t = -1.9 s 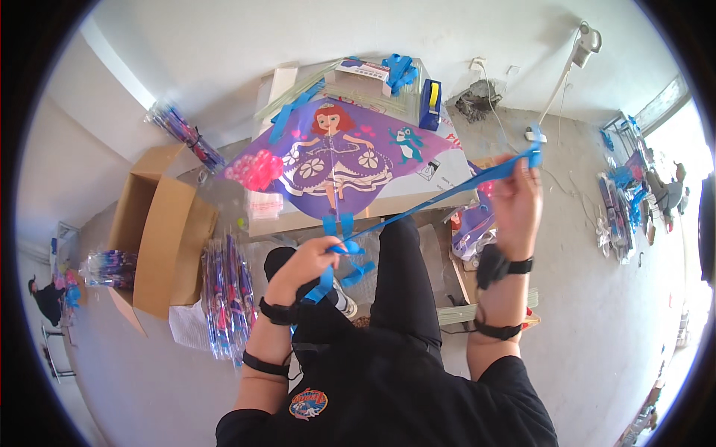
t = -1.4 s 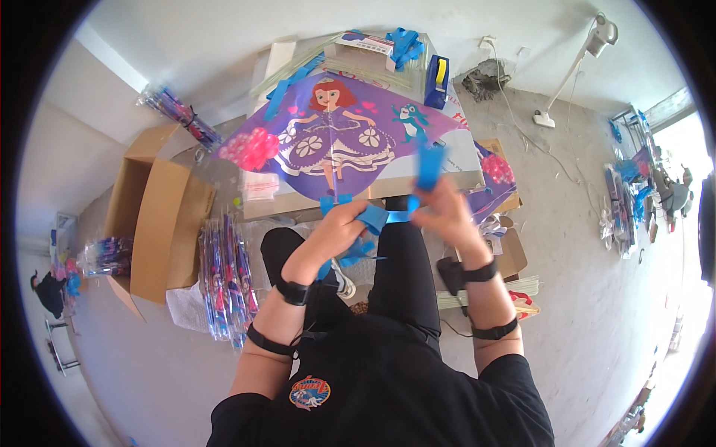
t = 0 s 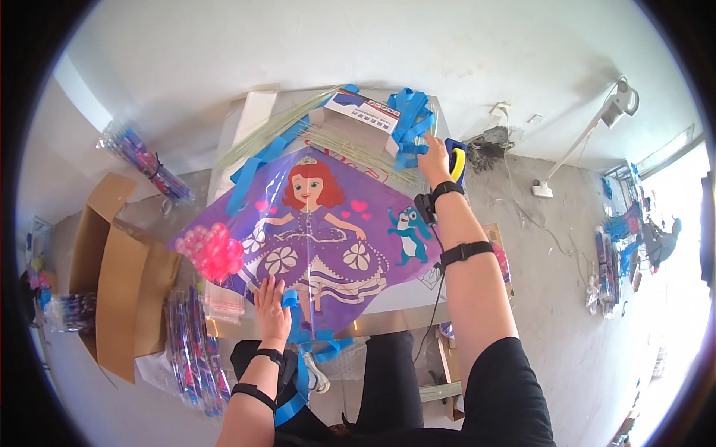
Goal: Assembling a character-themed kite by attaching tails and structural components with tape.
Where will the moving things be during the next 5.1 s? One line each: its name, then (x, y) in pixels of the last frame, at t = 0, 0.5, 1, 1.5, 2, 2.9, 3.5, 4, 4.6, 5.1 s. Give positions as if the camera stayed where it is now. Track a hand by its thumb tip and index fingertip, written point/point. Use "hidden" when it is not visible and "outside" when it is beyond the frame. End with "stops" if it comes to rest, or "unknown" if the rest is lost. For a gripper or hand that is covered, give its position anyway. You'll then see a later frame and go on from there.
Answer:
purple princess kite: (310, 239) (310, 239) (310, 239) (310, 239) (310, 239) (310, 239) (310, 239) (310, 239) (302, 238) (278, 264)
long blue ribbon: (300, 374) (298, 377) (407, 386) (459, 409) (435, 408) outside outside (398, 399) (388, 361) (386, 343)
long blue ribbon: (412, 148) (407, 162) stops
left hand: (285, 300)/(281, 282) (278, 291)/(272, 274) (432, 374)/(437, 375) (457, 410)/(450, 410) (343, 379)/(348, 377) outside/(310, 429) outside (364, 353)/(364, 358) (327, 301)/(317, 300) (305, 331)/(297, 332)
right hand: (425, 153)/(424, 135) (409, 299)/(408, 289) (449, 370)/(441, 354) (499, 392)/(492, 393) (504, 427)/(501, 426) (348, 444)/(350, 440) outside (449, 374)/(441, 377) (455, 313)/(454, 316) (442, 284)/(442, 286)

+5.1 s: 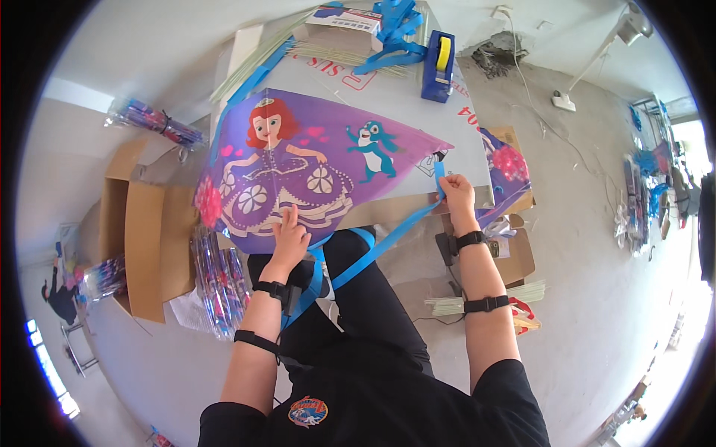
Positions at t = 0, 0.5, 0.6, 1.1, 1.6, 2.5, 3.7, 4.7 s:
long blue ribbon: (386, 242) (396, 216) (397, 214) (415, 202) (429, 188) (436, 180) (436, 182) hidden
small piece of clear tape: hidden hidden hidden hidden hidden (440, 79) (438, 136) (432, 152)
left hand: (306, 237)/(298, 238) (375, 206)/(369, 204) (397, 199)/(390, 198) (422, 184)/(419, 179) (423, 182)/(421, 180) (427, 184)/(425, 183) (427, 185)/(425, 184) unknown
right hand: (440, 177)/(441, 180) (432, 160)/(438, 165) (429, 161)/(436, 165) (429, 163)/(437, 167) (431, 165)/(441, 171) (441, 80)/(443, 85) (440, 131)/(437, 130) (432, 150)/(440, 145)

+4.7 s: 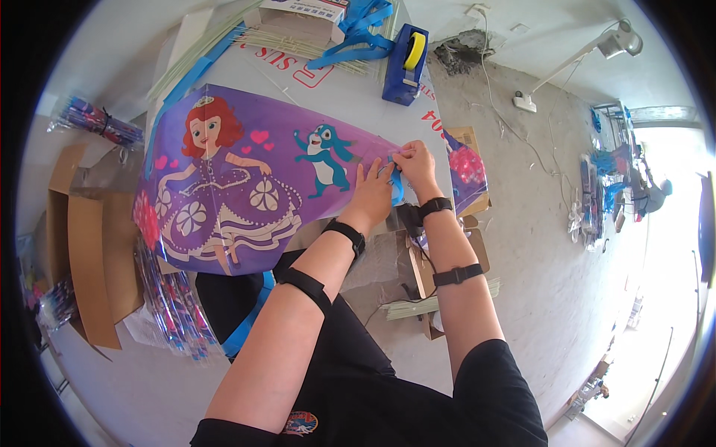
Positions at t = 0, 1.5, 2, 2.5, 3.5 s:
purple princess kite: (217, 190) (217, 190) (221, 186) (233, 179) (389, 196)
long blue ribbon: hidden (399, 191) (356, 236) (356, 236) hidden
right hand: (393, 156)/(403, 150) (394, 159)/(413, 153) (392, 157)/(411, 147) (333, 189)/(345, 162) (489, 185)/(501, 168)

